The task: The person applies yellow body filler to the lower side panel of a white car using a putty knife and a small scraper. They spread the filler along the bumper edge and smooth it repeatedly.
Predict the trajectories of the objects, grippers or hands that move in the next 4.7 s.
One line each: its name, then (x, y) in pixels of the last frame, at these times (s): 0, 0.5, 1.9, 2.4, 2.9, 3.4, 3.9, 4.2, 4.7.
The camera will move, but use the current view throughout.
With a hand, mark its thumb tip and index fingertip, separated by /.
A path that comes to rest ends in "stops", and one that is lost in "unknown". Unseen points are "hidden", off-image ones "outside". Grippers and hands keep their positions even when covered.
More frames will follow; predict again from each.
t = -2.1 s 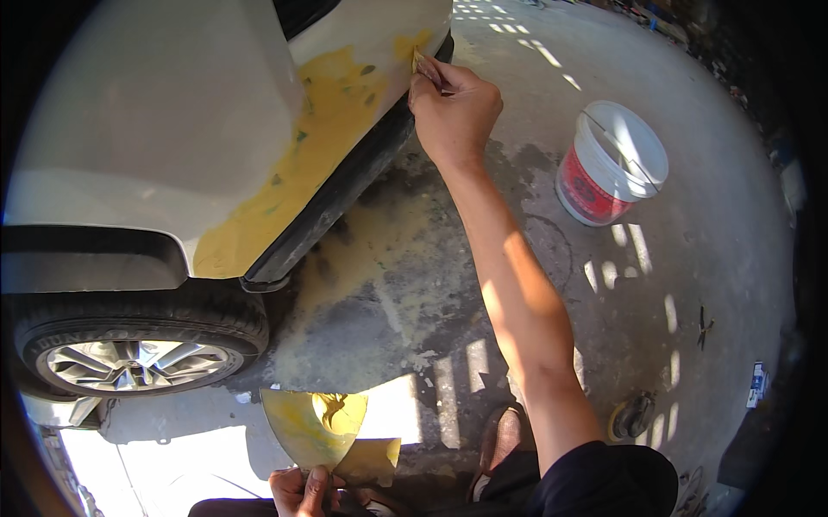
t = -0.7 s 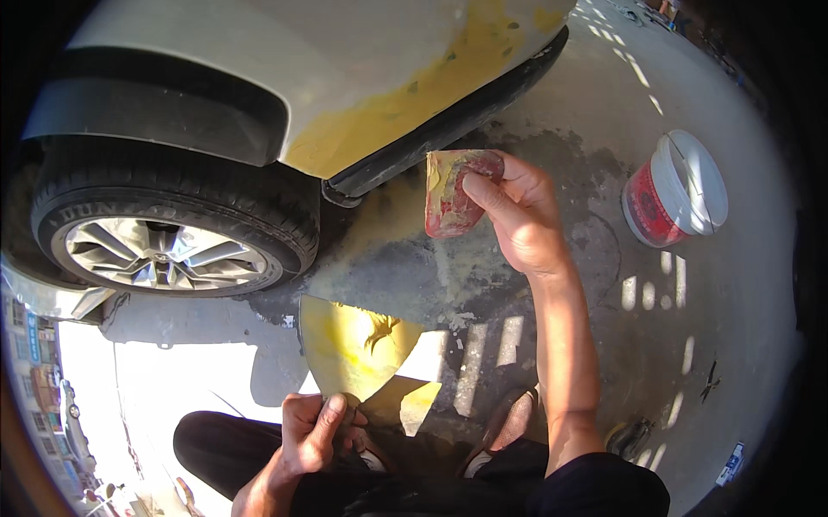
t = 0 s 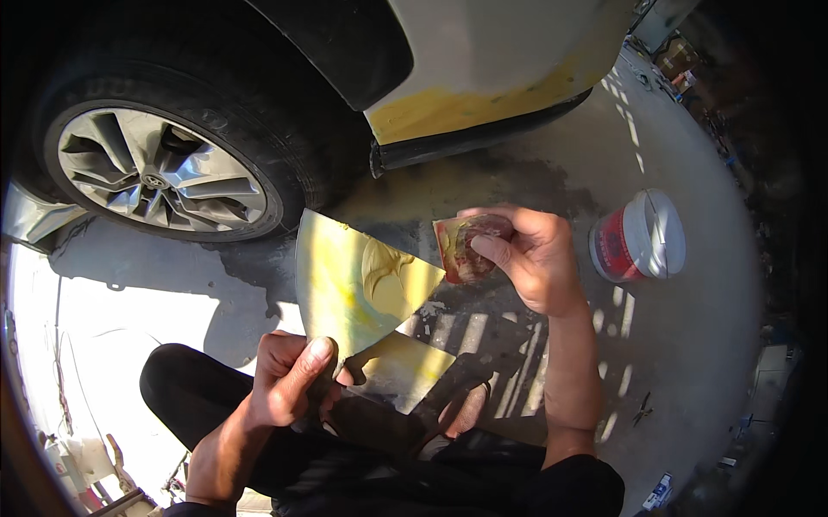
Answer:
small red scraper: (466, 247) (490, 267) (516, 270) (539, 286) (548, 284) (549, 280) (546, 309) (576, 276) (557, 278)
pair of wide putty knives with yellow filler: (358, 295) (388, 290) (437, 317) (444, 315) (446, 310) (442, 302) (440, 306) (433, 292) (476, 357)
left hand: (324, 342)/(343, 386) (346, 331)/(363, 380) (382, 338)/(382, 391) (391, 335)/(391, 389) (401, 337)/(401, 387) (396, 329)/(398, 382) (392, 330)/(399, 384) (389, 320)/(395, 376) (431, 375)/(418, 420)
right hand: (471, 249)/(461, 228) (508, 268)/(488, 252) (525, 258)/(522, 242) (549, 279)/(547, 256) (565, 282)/(566, 257) (561, 280)/(561, 263) (551, 305)/(550, 288) (595, 260)/(589, 240) (577, 254)/(562, 230)

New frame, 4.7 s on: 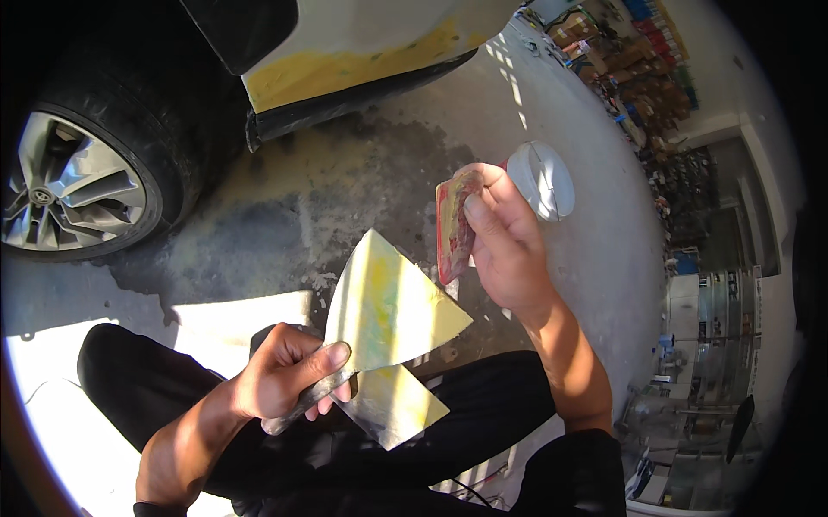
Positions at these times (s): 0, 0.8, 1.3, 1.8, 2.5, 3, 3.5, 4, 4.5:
small red scraper: (454, 225) (422, 236) (427, 228) (456, 214) (440, 229) (431, 247) (425, 240) (447, 219) (432, 230)
pair of wide putty knives with yellow filler: (386, 317) (399, 336) (392, 334) (403, 347) (385, 324) (386, 327) (384, 323) (383, 322) (369, 301)
left hand: (345, 344)/(344, 395) (340, 360)/(335, 414) (342, 356)/(336, 408) (351, 366)/(340, 417) (332, 353)/(328, 408) (333, 353)/(331, 409) (333, 350)/(335, 404) (340, 352)/(337, 405) (321, 336)/(327, 395)
right hand: (472, 199)/(455, 178) (437, 218)/(428, 193) (444, 220)/(444, 189) (471, 185)/(453, 166) (448, 210)/(435, 190) (437, 228)/(426, 211) (436, 242)/(441, 222) (462, 210)/(462, 194) (446, 224)/(444, 213)

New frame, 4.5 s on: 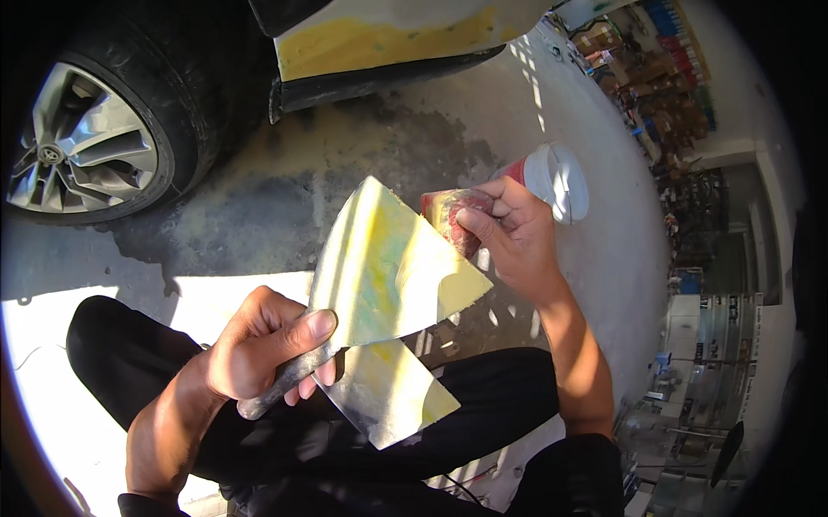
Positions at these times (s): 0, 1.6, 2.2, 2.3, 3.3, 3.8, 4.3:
small red scraper: (452, 216) (487, 199) (458, 210) (454, 212) (449, 227) (445, 225) (457, 207)
pair of wide putty knives with yellow filler: (384, 280) (373, 268) (419, 345) (419, 346) (404, 320) (399, 311) (389, 301)
left hand: (332, 313)/(331, 376) (318, 295)/(321, 365) (364, 363)/(344, 415) (365, 363)/(344, 415) (352, 343)/(337, 400) (346, 337)/(333, 396) (341, 326)/(334, 381)
right hand: (467, 211)/(465, 200) (509, 180)/(489, 169) (463, 217)/(461, 163) (462, 219)/(460, 165) (457, 239)/(453, 196) (451, 230)/(448, 213) (462, 216)/(455, 200)

